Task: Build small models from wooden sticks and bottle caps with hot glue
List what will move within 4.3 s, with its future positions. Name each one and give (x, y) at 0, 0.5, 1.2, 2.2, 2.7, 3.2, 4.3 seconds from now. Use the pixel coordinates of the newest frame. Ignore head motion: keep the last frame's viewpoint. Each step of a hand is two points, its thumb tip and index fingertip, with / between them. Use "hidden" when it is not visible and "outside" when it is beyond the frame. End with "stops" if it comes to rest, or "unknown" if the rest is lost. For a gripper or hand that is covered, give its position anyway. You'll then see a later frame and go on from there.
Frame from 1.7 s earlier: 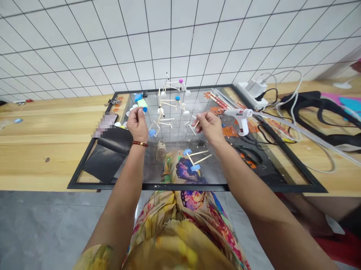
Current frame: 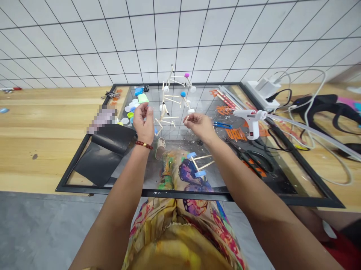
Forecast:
wooden stick frame with blue cap and black-tipped handlebar: (165, 121) (165, 121) (164, 120) (169, 121) (175, 120) (164, 118) (167, 121)
short wooden stick: (187, 119) (181, 119) (182, 118) (195, 123) (183, 118) (189, 113) (203, 125)
left hand: (151, 107)/(148, 104) (150, 106)/(151, 106) (174, 125)/(159, 105) (170, 126)/(167, 113) (184, 122)/(181, 113) (152, 104)/(149, 108) (163, 128)/(162, 131)
right hand: (184, 123)/(185, 122) (180, 123)/(179, 122) (180, 122)/(180, 121) (192, 127)/(194, 126) (185, 121)/(188, 117) (189, 117)/(189, 117) (218, 119)/(219, 120)

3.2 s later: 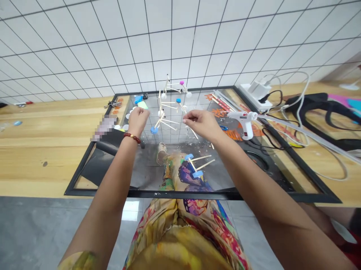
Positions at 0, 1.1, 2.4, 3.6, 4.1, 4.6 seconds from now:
white hot glue gun: (244, 119) (244, 119) (255, 96) (215, 117) (216, 116) (212, 117)
short wooden stick: (184, 117) (198, 127) (198, 127) (198, 127) (198, 127) hidden
left hand: (149, 110)/(148, 114) (161, 131)/(161, 135) (162, 130)/(156, 123) (165, 138)/(165, 138) (151, 111)/(150, 122) (158, 118)/(156, 121)
right hand: (184, 120)/(184, 121) (211, 121)/(212, 122) (245, 102)/(241, 101) (209, 120)/(210, 118) (210, 121)/(210, 118) (207, 122)/(209, 119)

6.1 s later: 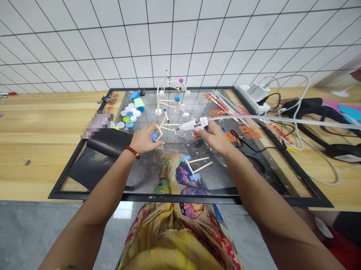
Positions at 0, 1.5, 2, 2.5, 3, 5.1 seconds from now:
white hot glue gun: (196, 124) (196, 123) (196, 123) (196, 124) (197, 122) (209, 124)
right hand: (194, 129)/(196, 127) (194, 128)/(200, 124) (193, 128)/(200, 124) (194, 129)/(200, 125) (194, 128)/(202, 124) (206, 126)/(207, 122)

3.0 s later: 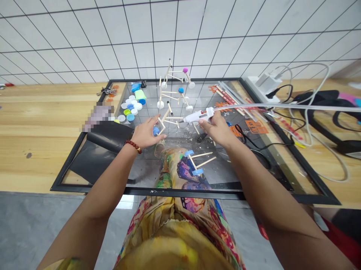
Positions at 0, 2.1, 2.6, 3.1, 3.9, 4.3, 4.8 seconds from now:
white hot glue gun: (201, 116) (216, 117) (254, 112) (252, 114) stops
short wooden stick: hidden hidden (201, 121) (201, 121) (195, 116) (189, 116) (188, 116)
left hand: (164, 135)/(160, 114) (166, 129)/(155, 109) (141, 114)/(146, 104) (157, 115)/(156, 111) (164, 123)/(160, 110) (171, 132)/(161, 106) (158, 119)/(161, 116)
right hand: (198, 122)/(206, 118) (212, 119)/(213, 116) (245, 117)/(250, 114) (245, 128)/(253, 123) (191, 125)/(194, 121) (188, 122)/(189, 120) (186, 120)/(189, 119)

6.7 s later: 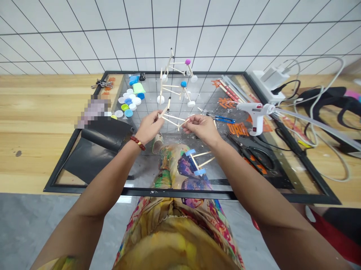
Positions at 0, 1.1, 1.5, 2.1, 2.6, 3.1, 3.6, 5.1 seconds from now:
left hand: (163, 120)/(166, 116) (163, 120)/(166, 117) (163, 120)/(165, 117) (163, 121)/(166, 118) (164, 120)/(164, 112) (164, 114)/(164, 111) (171, 120)/(164, 101) (175, 121)/(177, 123)

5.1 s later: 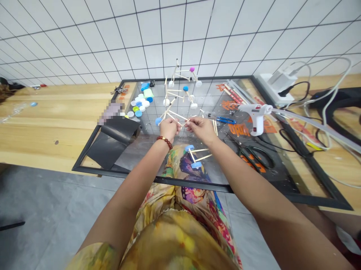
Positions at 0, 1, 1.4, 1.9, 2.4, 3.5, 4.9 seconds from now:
left hand: (177, 120)/(179, 122) (177, 121)/(179, 123) (176, 121)/(178, 123) (177, 121)/(179, 122) (178, 121)/(180, 123) (169, 112)/(169, 107) (171, 124)/(170, 112)

